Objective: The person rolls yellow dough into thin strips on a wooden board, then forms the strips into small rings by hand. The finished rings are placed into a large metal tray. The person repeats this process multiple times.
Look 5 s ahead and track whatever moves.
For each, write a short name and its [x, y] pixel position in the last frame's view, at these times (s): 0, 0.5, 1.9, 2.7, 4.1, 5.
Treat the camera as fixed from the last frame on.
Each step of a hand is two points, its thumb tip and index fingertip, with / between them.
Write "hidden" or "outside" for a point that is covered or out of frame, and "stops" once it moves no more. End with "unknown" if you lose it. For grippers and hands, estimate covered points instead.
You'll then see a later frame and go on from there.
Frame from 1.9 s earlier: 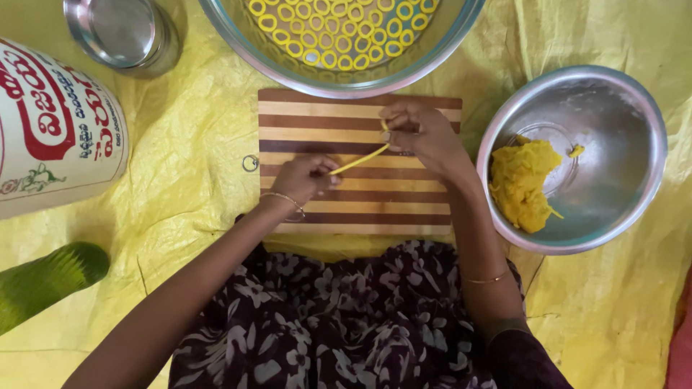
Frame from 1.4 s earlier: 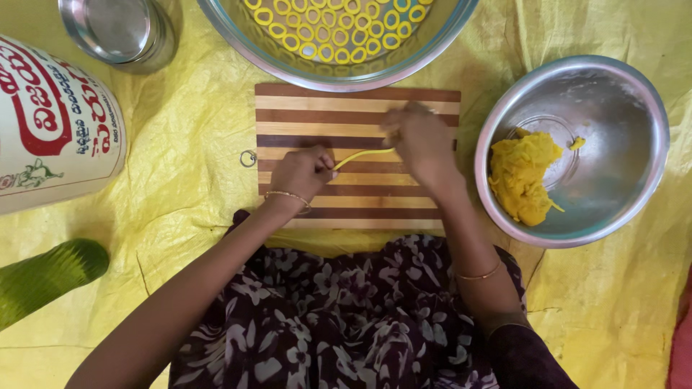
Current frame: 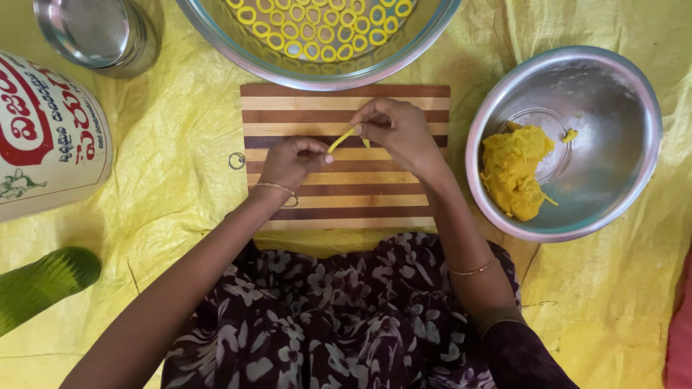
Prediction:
yellow dough strip: [344, 137] [340, 150] [351, 148] [350, 138] [358, 177] [357, 181]
small yellow dough ring: hidden [331, 137] [337, 139] [336, 136] [322, 131] [282, 77]
left hand: [332, 161]/[328, 156] [328, 145]/[329, 137] [334, 151]/[333, 137] [331, 146]/[329, 140] [313, 134]/[316, 130] [280, 87]/[278, 80]
right hand: [358, 129]/[356, 121] [344, 151]/[341, 135] [347, 135]/[349, 125] [352, 129]/[349, 119] [357, 137]/[356, 132] [354, 133]/[349, 126]

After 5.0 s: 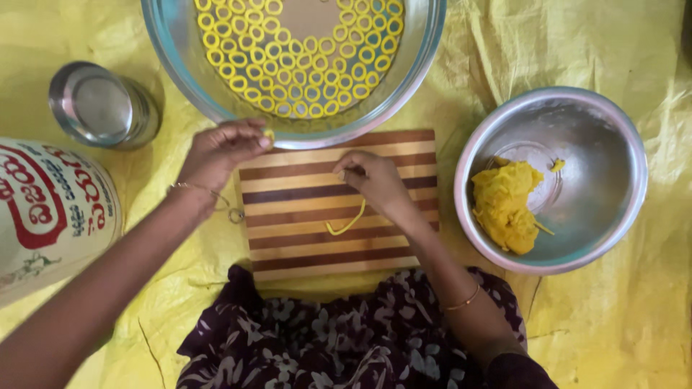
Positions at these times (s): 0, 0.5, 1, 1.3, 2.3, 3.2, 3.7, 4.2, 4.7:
yellow dough strip: [350, 224] [348, 226] [346, 228] [346, 229] [346, 229] [347, 228] [346, 228] [347, 221] [344, 211]
small yellow dough ring: [268, 135] [295, 11] [321, 19] [320, 23] hidden hidden hidden hidden hidden
left hand: [267, 144]/[264, 138] [303, 14]/[294, 2] [312, 18]/[327, 12] [310, 20]/[324, 13] [326, 17]/outside [324, 12]/outside [330, 25]/outside [295, 140]/[286, 106] [286, 264]/[277, 235]
right hand: [343, 177]/[338, 171] [336, 176]/[334, 172] [336, 178]/[336, 174] [335, 178]/[334, 173] [336, 178]/[336, 174] [336, 176]/[336, 175] [336, 176]/[334, 171] [334, 176]/[329, 172] [362, 192]/[357, 195]

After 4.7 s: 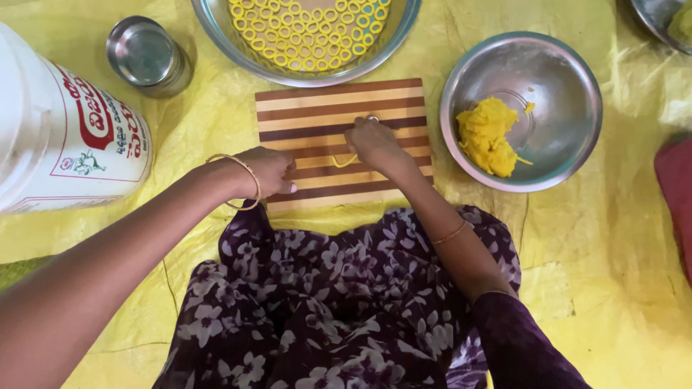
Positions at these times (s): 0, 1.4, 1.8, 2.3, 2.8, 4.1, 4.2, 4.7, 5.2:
yellow dough strip: [345, 163] [315, 125] [309, 132] [313, 140] [333, 146] [345, 176] [346, 167] [343, 177] [333, 178]
left hand: [295, 190]/[287, 172] [296, 144]/[291, 140] [288, 150]/[293, 147] [288, 146]/[288, 144] [311, 149]/[312, 145] [354, 199]/[332, 159] [355, 182]/[334, 143] [352, 202]/[330, 161] [356, 225]/[341, 184]
right hand: [360, 145]/[356, 148] [336, 120]/[327, 112] [332, 120]/[328, 109] [334, 131]/[329, 125] [356, 138]/[351, 138] [362, 127]/[365, 130] stops

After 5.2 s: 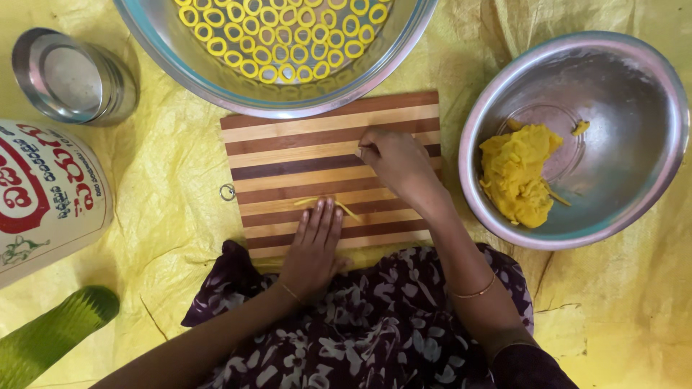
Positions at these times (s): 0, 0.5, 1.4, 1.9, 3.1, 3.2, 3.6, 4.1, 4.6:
yellow dough strip: [327, 201] [337, 179] [320, 186] [323, 205] [317, 196] [315, 195] [305, 198] [302, 197] [311, 198]
left hand: [353, 257]/[336, 209] [357, 215]/[336, 165] [383, 234]/[374, 179] [357, 280]/[349, 228] [352, 227]/[359, 211] [355, 223]/[349, 222] [283, 196]/[288, 192] [280, 197]/[273, 185] [313, 203]/[305, 194]

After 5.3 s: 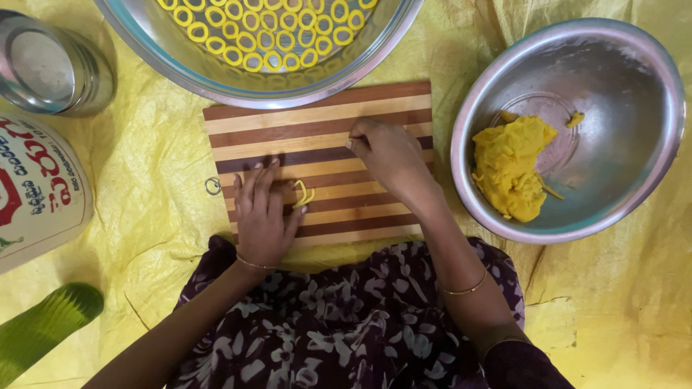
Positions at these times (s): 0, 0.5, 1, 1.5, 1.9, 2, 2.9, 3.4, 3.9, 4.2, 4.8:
yellow dough strip: [304, 194] [300, 189] [306, 175] [317, 184] [319, 200] [318, 199] [311, 198] [307, 197] [296, 154] [311, 185] [297, 193]
left hand: [306, 205]/[286, 188] [305, 194]/[293, 179] [290, 170]/[296, 169] [332, 210]/[312, 158] [326, 236]/[311, 191] [342, 204]/[320, 155] [354, 184]/[326, 133] [341, 243]/[324, 191] [364, 177]/[342, 114] [349, 224]/[331, 170] [360, 152]/[341, 97]

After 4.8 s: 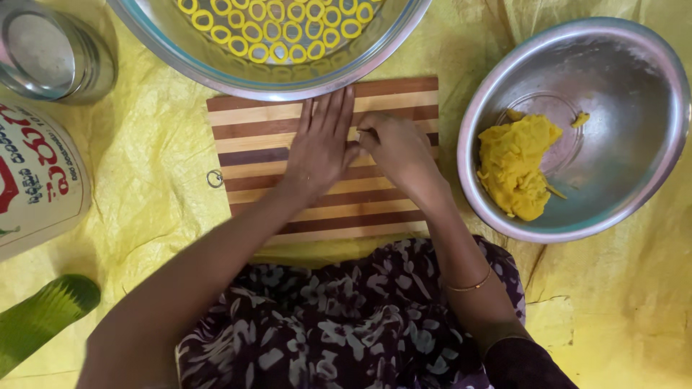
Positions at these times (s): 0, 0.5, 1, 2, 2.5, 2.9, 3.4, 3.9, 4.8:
yellow dough strip: [301, 186] [289, 192] [291, 135] [325, 202] [342, 201] [345, 204] [349, 208] [316, 181] hidden
left hand: [365, 147]/[348, 90] [349, 227]/[335, 179] [371, 135]/[354, 78] [308, 199]/[302, 193] [324, 211]/[339, 202] [331, 209]/[334, 200] [350, 213]/[342, 200] [302, 181]/[307, 173] [355, 136]/[349, 95]

